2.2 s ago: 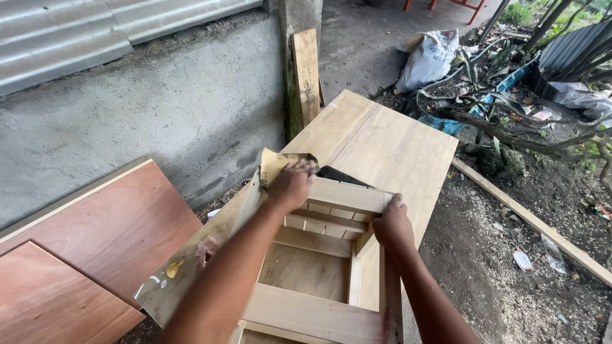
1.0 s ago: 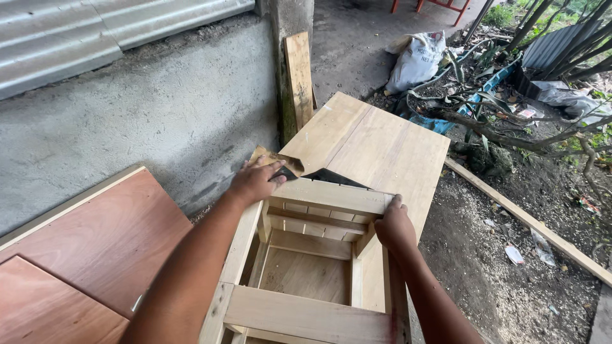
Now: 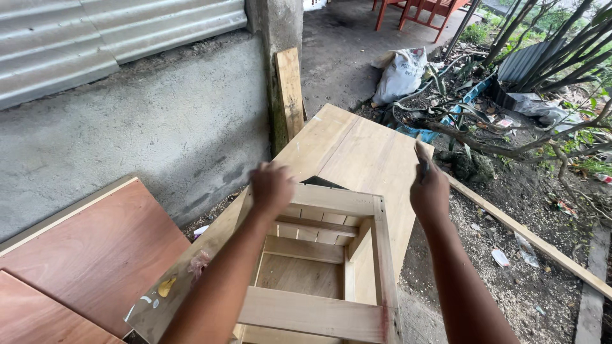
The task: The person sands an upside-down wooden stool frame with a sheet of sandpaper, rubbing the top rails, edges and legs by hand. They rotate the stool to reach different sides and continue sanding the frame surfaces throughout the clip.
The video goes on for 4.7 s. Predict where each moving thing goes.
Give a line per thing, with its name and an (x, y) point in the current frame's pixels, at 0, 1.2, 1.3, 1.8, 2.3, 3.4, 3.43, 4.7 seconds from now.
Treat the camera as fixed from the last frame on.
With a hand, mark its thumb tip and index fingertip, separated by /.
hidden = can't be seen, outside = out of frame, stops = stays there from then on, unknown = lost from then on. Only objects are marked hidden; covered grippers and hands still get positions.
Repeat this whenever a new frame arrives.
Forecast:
sheet of sandpaper: (423, 159) (360, 204) (369, 206) (406, 214) (402, 213) (387, 212) (387, 213) (328, 198)
left hand: (295, 179)/(288, 172) (290, 189)/(279, 179) (290, 188)/(281, 177) (292, 190)/(281, 180) (293, 192)/(281, 182) (295, 192)/(281, 182) (295, 192)/(282, 182) (276, 186)/(265, 176)
right hand: (416, 172)/(417, 154) (331, 199)/(334, 185) (348, 197)/(342, 184) (372, 199)/(377, 191) (372, 202)/(379, 189) (349, 198)/(352, 184) (352, 196)/(355, 192) (299, 195)/(296, 181)

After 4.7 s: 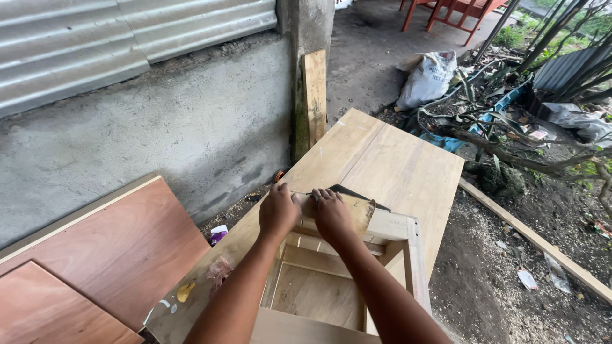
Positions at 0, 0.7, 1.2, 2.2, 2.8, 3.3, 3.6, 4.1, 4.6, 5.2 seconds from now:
sheet of sandpaper: (348, 210) (412, 226) (425, 227) (362, 213) (345, 208) (367, 212) (310, 195) (264, 149) (272, 191) (274, 191)
wooden stool frame: (325, 285) (328, 288) (330, 287) (336, 282) (346, 285) (351, 283) (353, 282) (348, 282) (335, 287) (334, 288)
left hand: (296, 195)/(286, 184) (298, 192)/(293, 185) (295, 191)/(290, 183) (293, 210)/(274, 205) (304, 209)/(293, 207) (300, 205)/(296, 211) (290, 201)/(285, 201) (264, 159)/(266, 154) (298, 206)/(299, 187) (292, 196)/(293, 183)
right hand: (318, 205)/(316, 190) (385, 218)/(380, 205) (396, 215)/(396, 210) (333, 203)/(335, 191) (309, 197)/(313, 183) (334, 195)/(338, 204) (282, 192)/(286, 193) (339, 187)/(349, 174) (348, 234)/(358, 201) (344, 237)/(351, 202)

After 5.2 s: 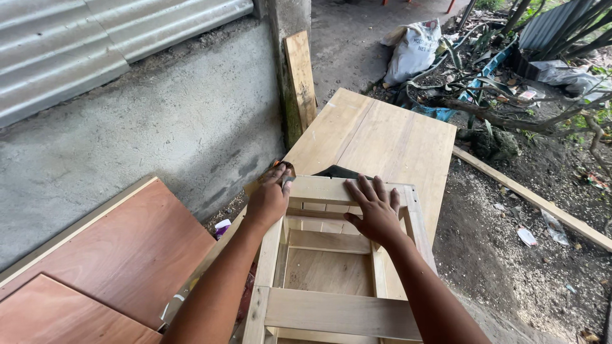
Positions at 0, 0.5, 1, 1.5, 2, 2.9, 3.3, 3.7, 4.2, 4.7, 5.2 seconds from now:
sheet of sandpaper: (271, 179) (275, 186) (276, 187) (273, 198) (274, 195) (260, 195) (257, 198) (254, 194) (287, 195) (260, 191) (246, 187)
left hand: (289, 182)/(289, 169) (283, 196)/(278, 181) (280, 196)/(279, 186) (277, 203)/(274, 191) (278, 202)/(275, 191) (294, 189)/(289, 173) (293, 189)/(288, 173) (288, 186)/(282, 173) (318, 188)/(310, 175) (297, 185)/(286, 182) (290, 175)/(288, 171)

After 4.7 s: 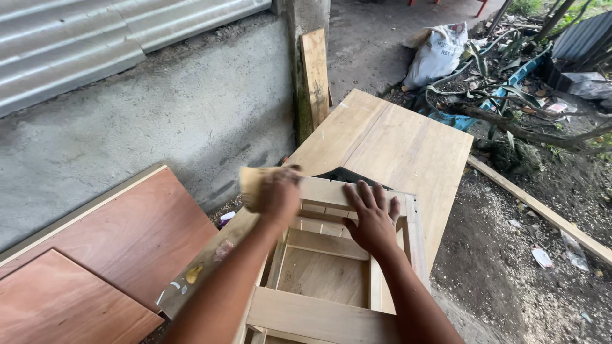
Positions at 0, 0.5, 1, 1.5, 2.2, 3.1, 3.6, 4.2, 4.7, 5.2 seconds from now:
sheet of sandpaper: (264, 186) (250, 182) (286, 169) (294, 174) (298, 177) (274, 167) (365, 187) (393, 197) (267, 177) (373, 195)
left hand: (301, 183)/(290, 179) (295, 173)/(293, 169) (310, 180)/(310, 169) (322, 185)/(326, 176) (332, 189)/(332, 178) (295, 177)/(295, 165) (397, 195)/(402, 187) (417, 203)/(420, 195) (283, 191)/(285, 176) (398, 212)/(403, 202)
right hand: (344, 221)/(347, 185) (344, 221)/(347, 185) (342, 221)/(347, 185) (343, 222)/(347, 186) (343, 221)/(347, 185) (359, 219)/(376, 182) (399, 228)/(424, 193) (399, 231)/(415, 205) (397, 229)/(407, 202) (393, 225)/(408, 200)

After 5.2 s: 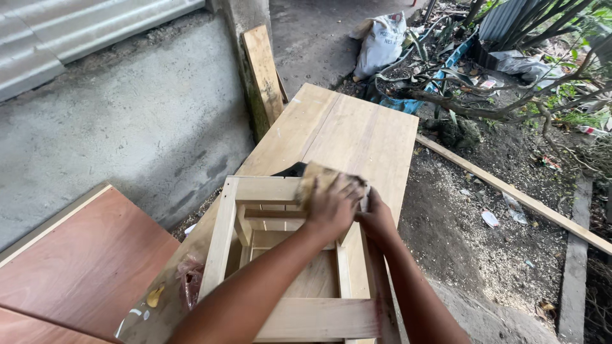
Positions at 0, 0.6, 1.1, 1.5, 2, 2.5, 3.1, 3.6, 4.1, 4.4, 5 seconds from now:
sheet of sandpaper: (330, 186) (326, 183) (323, 187) (313, 181) (279, 179) (269, 172) (314, 173) (305, 174) (307, 175) (320, 177) (318, 177)
left hand: (355, 199)/(359, 188) (347, 198)/(354, 184) (347, 197)/(354, 181) (336, 192)/(342, 179) (311, 186)/(302, 184) (298, 178)/(299, 176) (330, 188)/(336, 194) (330, 191)/(336, 193) (333, 189)/(335, 191) (347, 193)/(349, 197) (347, 191)/(348, 193)

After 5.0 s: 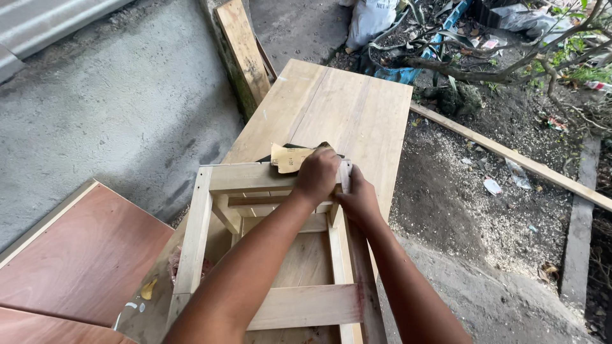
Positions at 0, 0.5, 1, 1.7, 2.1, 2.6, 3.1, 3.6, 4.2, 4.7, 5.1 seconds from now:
sheet of sandpaper: (299, 159) (295, 159) (295, 155) (290, 159) (286, 158) (308, 153) (229, 162) (197, 166) (213, 164) (216, 168) (221, 169)
wooden stool frame: (275, 254) (277, 254) (277, 252) (279, 252) (279, 252) (281, 251) stops
left hand: (331, 171)/(332, 174) (326, 172)/(330, 173) (324, 168)/(327, 171) (322, 168)/(326, 170) (320, 166)/(323, 170) (339, 163)/(342, 167) (264, 166)/(269, 167) (230, 167)/(234, 171) (246, 169)/(249, 171) (244, 176)/(250, 178) (251, 173)/(257, 175)
right hand: (333, 193)/(344, 170) (334, 193)/(345, 168) (336, 192)/(346, 166) (337, 193)/(348, 165) (337, 192)/(347, 164) (339, 193)/(348, 167) (339, 192)/(348, 164) (340, 191)/(349, 164) (305, 192)/(308, 157) (301, 183)/(301, 157) (302, 183)/(303, 157)

